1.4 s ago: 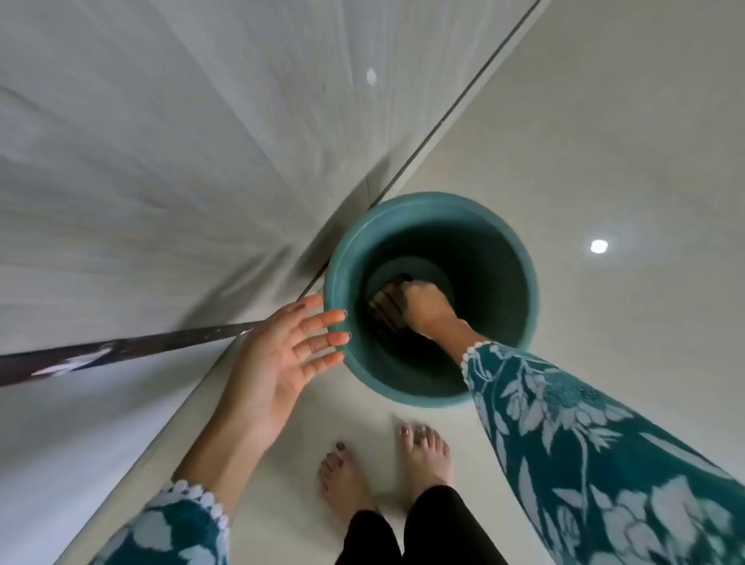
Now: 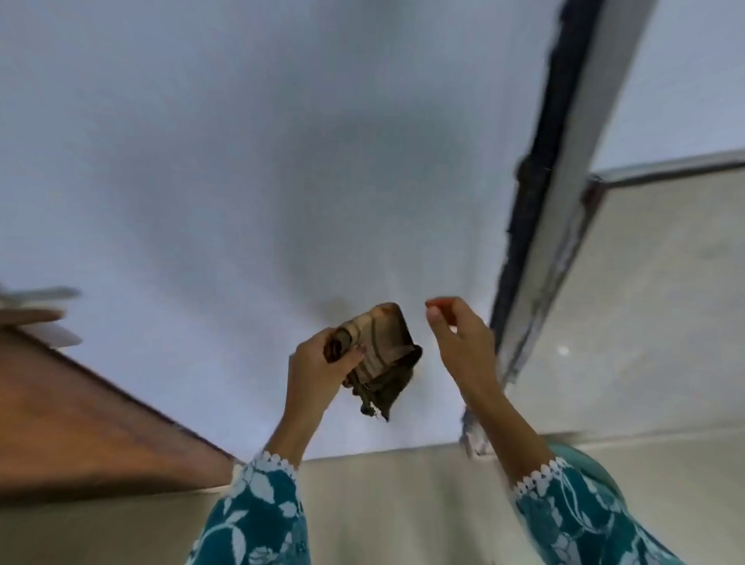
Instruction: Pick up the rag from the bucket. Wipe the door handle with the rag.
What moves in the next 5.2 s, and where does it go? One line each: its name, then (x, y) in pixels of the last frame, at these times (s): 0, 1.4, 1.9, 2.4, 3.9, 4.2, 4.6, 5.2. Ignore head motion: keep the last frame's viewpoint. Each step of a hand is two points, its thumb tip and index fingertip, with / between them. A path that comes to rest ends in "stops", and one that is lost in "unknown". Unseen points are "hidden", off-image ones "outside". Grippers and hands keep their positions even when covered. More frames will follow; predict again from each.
brown plaid rag: (378, 355) (15, 311) outside (43, 300) (75, 319) (80, 350) (31, 351) hidden
left hand: (361, 347)/(356, 346) outside outside outside outside outside stops
right hand: (429, 308)/(423, 305) outside/(17, 278) outside (60, 311)/(54, 282) (77, 322)/(83, 291) (85, 334)/(100, 311) (44, 332)/(42, 316) unknown

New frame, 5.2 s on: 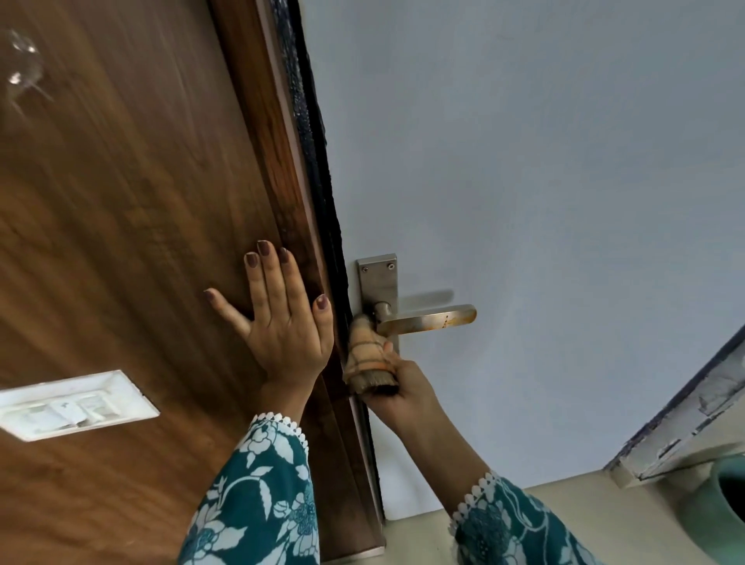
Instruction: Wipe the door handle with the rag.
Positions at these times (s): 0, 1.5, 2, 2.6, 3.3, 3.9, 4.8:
brown plaid rag: hidden (475, 322) (432, 330) (422, 330) (415, 330) (474, 322) (372, 361)

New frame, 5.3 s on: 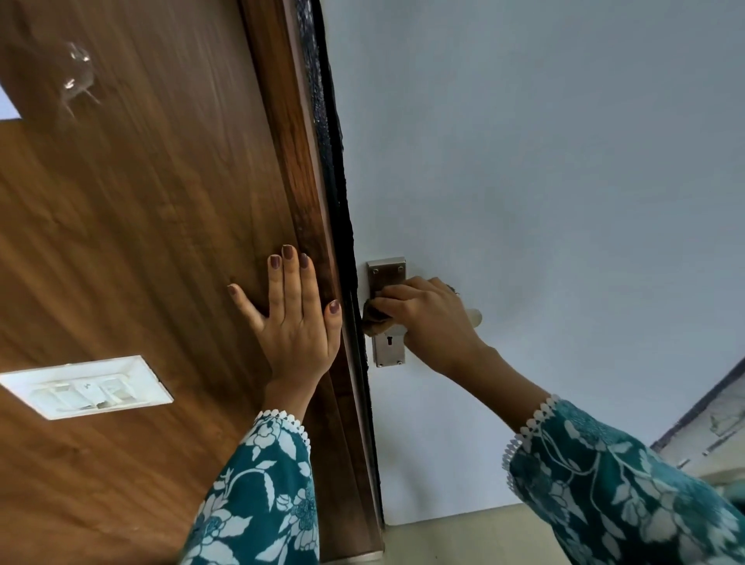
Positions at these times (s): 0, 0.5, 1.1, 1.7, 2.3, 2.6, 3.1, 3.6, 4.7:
brown plaid rag: (376, 315) (453, 301) (414, 321) (494, 334) (443, 376) (479, 287) (413, 298) (416, 307) (457, 309)
left hand: (330, 297)/(302, 253) (331, 297)/(304, 253) (328, 298)/(301, 253) (329, 293)/(301, 248) (427, 369)/(439, 343) (361, 324)/(361, 290) (314, 262)/(286, 217) stops
right hand: (414, 323)/(379, 305) (477, 318)/(463, 294) (435, 331)/(430, 303) (508, 322)/(520, 297) (440, 354)/(437, 335) (472, 277)/(484, 272) (398, 331)/(406, 297) (397, 332)/(393, 301) (455, 319)/(452, 299)

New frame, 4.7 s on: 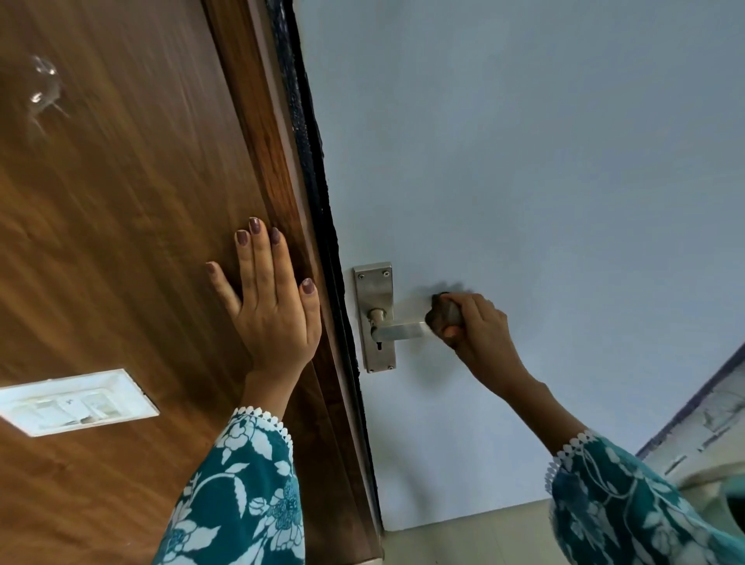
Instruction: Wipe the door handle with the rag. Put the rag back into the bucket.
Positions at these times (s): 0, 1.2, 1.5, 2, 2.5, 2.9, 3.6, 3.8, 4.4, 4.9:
brown plaid rag: (445, 313) (439, 346) (421, 342) (390, 313) (420, 326) (521, 347) outside outside outside outside
left hand: (298, 273)/(265, 227) (304, 279)/(271, 233) (302, 278)/(270, 232) (301, 278)/(270, 231) (299, 279)/(271, 234) (337, 305)/(292, 266) outside outside outside outside
right hand: (443, 324)/(439, 304) (440, 342)/(436, 341) (440, 329)/(433, 318) (369, 346)/(355, 314) (434, 344)/(423, 303) (515, 344)/(509, 330) outside outside outside outside

